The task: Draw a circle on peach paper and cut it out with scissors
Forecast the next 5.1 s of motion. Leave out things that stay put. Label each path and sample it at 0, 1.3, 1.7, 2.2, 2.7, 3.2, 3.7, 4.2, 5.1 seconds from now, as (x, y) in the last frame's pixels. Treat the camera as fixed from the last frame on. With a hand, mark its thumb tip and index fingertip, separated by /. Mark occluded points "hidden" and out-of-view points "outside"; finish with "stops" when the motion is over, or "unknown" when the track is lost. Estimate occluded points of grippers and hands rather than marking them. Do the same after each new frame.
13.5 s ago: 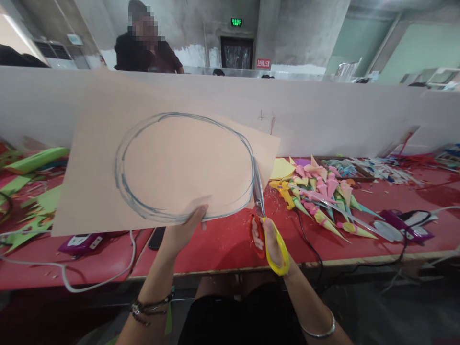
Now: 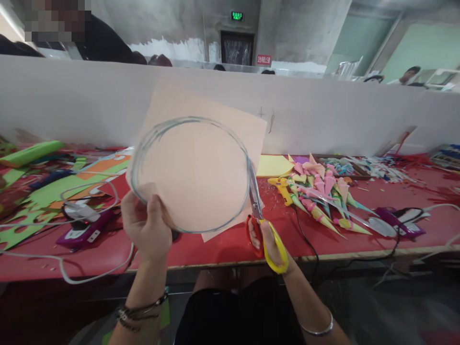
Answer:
peach paper with drawn circle: (191, 174) (193, 177) (196, 179) (196, 177) (197, 182) (203, 178) (189, 176) (191, 176) (198, 178)
left hand: (163, 196)/(156, 189) (181, 209)/(182, 212) (183, 209)/(184, 211) (182, 206)/(182, 206) (181, 209)/(180, 207) (177, 201)/(174, 202) (150, 195)/(156, 198) (150, 197)/(155, 195) (170, 191)/(164, 186)

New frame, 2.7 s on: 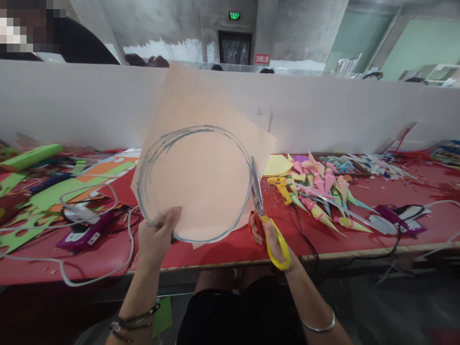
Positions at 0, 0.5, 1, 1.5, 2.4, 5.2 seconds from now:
peach paper with drawn circle: (195, 183) (201, 179) (187, 177) (188, 177) (196, 179) (182, 170)
left hand: (179, 210)/(178, 209) (175, 203)/(172, 204) (148, 198)/(154, 201) (147, 199)/(153, 198) (168, 193)/(162, 188) (167, 208)/(171, 204)

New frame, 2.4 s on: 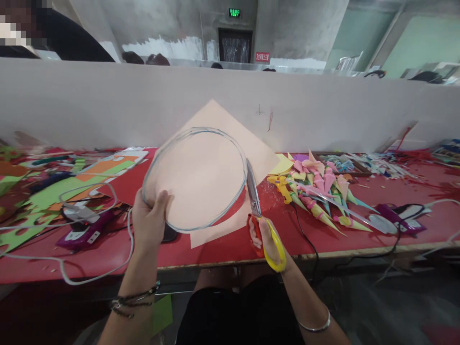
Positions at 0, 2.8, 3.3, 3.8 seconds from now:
peach paper with drawn circle: (195, 178) (181, 169) (186, 173) (185, 171)
left hand: (167, 192)/(161, 187) (166, 207)/(170, 203) (169, 206)/(174, 203) (164, 202)/(168, 201)

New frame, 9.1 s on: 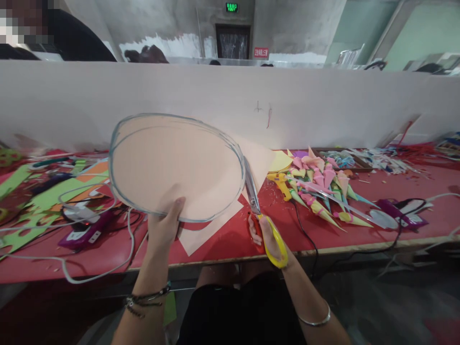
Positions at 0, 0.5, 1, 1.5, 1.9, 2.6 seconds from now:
peach paper with drawn circle: (177, 168) (178, 164) (172, 163) (171, 162) (191, 168) (177, 155)
left hand: (180, 199)/(179, 191) (174, 193)/(178, 187) (168, 194)/(178, 191) (168, 195)/(177, 190) (180, 192)/(184, 191) (202, 201)/(208, 202)

